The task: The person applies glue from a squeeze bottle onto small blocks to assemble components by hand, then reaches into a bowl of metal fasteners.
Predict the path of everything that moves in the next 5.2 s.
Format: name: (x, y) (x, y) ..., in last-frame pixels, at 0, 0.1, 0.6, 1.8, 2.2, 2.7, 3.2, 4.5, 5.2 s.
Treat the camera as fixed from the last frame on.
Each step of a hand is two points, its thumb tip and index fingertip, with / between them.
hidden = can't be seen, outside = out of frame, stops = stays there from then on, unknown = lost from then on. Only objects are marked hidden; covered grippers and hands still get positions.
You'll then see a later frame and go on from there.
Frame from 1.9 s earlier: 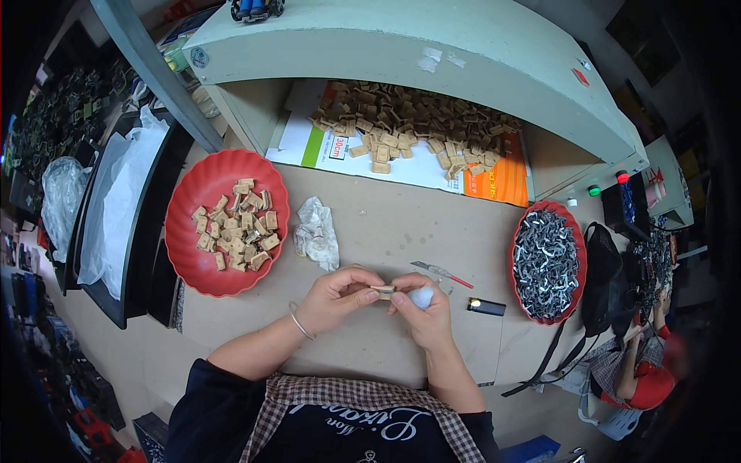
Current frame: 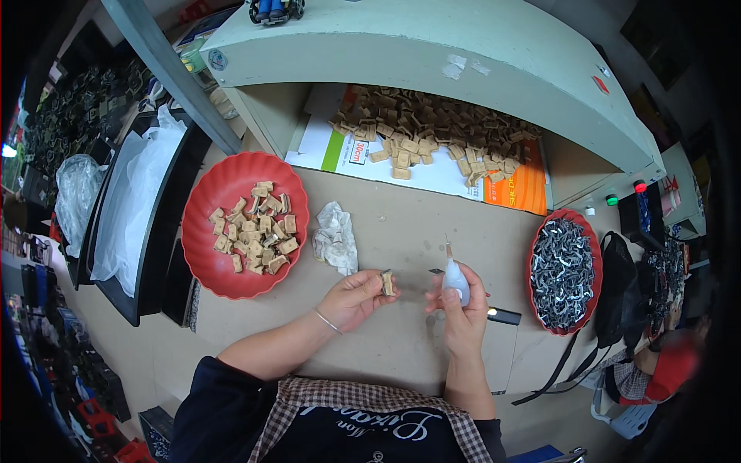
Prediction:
small tan block: (388, 284) (390, 285) (390, 291) (391, 313) (393, 313) (398, 306) (397, 296) (374, 275) (371, 272)
white glue squeeze bottle: (455, 282) (453, 282) (453, 281) (417, 307) (421, 301) (422, 293) (450, 286) (444, 287) (442, 282)
left hand: (375, 281)/(389, 280) (376, 281)/(389, 280) (379, 285)/(393, 286) (385, 297)/(397, 308) (384, 300)/(392, 309) (387, 305)/(395, 303) (387, 295)/(399, 293) (364, 274)/(372, 271) (361, 271)/(366, 268)
right hand: (448, 288)/(454, 266) (451, 286)/(454, 268) (444, 288)/(450, 268) (404, 312)/(418, 280) (403, 308)/(408, 282) (408, 303)/(414, 275) (441, 292)/(448, 269) (446, 288)/(448, 278) (448, 282)/(440, 274)

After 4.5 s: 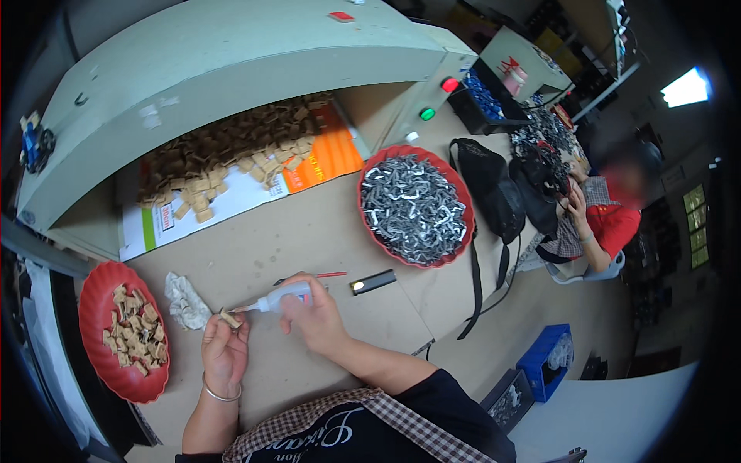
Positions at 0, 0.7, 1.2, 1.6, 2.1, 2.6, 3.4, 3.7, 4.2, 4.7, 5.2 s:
white glue squeeze bottle: (285, 297) (281, 294) (276, 298) (293, 311) (287, 324) (282, 324) (282, 328) (283, 329) stops
right hand: (286, 297)/(285, 286) (284, 291)/(278, 287) (285, 295)/(282, 288) (289, 314)/(292, 300) (280, 330)/(288, 311) (274, 330)/(283, 311) (272, 334)/(282, 313) (274, 335)/(284, 314) stops

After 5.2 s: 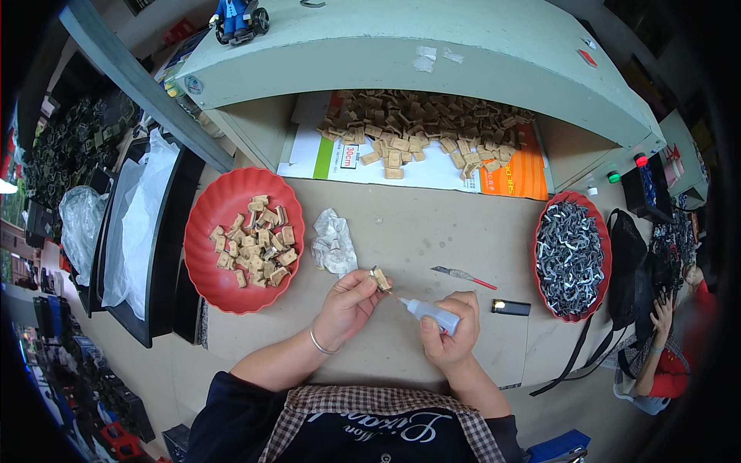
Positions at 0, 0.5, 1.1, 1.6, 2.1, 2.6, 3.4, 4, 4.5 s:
small tan block: (380, 279) (371, 279) (375, 280) (363, 274) (357, 273) (358, 281) (346, 277) (351, 277) hidden
white glue squeeze bottle: (433, 316) (438, 277) (424, 270) (504, 286) (568, 282) (569, 290) (577, 291) (568, 293) (566, 288)
left hand: (369, 282)/(374, 278) (362, 281)/(366, 276) (365, 282)/(369, 275) (355, 275)/(360, 268) (350, 275)/(355, 266) (350, 280)/(357, 279) (337, 272)/(347, 269) (343, 276)/(351, 273) (323, 302)/(332, 291)
right hand: (421, 315)/(442, 303) (430, 286)/(441, 259) (413, 281)/(419, 251) (493, 295)/(495, 279) (566, 290)/(570, 275) (573, 292)/(577, 278) (577, 293)/(579, 279) (570, 294)/(572, 279) (571, 291)/(570, 280)

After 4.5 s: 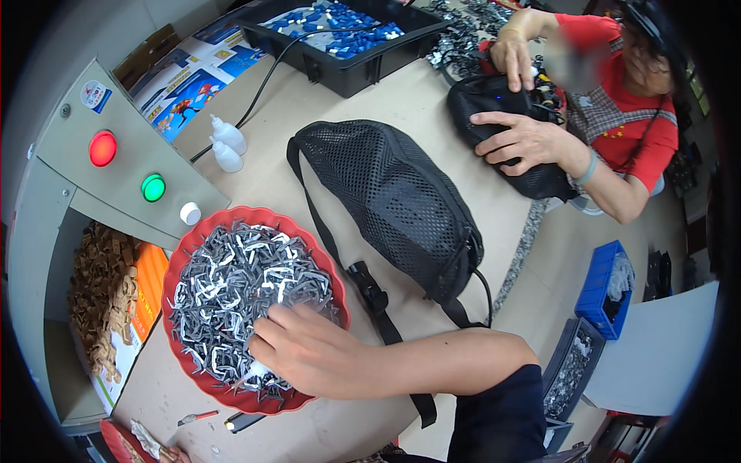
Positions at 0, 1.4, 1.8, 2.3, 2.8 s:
white glue squeeze bottle: (261, 368) (283, 320) (310, 299) (272, 343) (171, 409)
left hand: outside (169, 448)/(167, 439) (171, 453)/(168, 449) (174, 454)/(173, 451) (180, 455)/(178, 452)
right hand: (282, 357)/(271, 342) (290, 324)/(274, 306) (282, 299)/(285, 286) (250, 343)/(246, 335) (170, 412)/(165, 405)

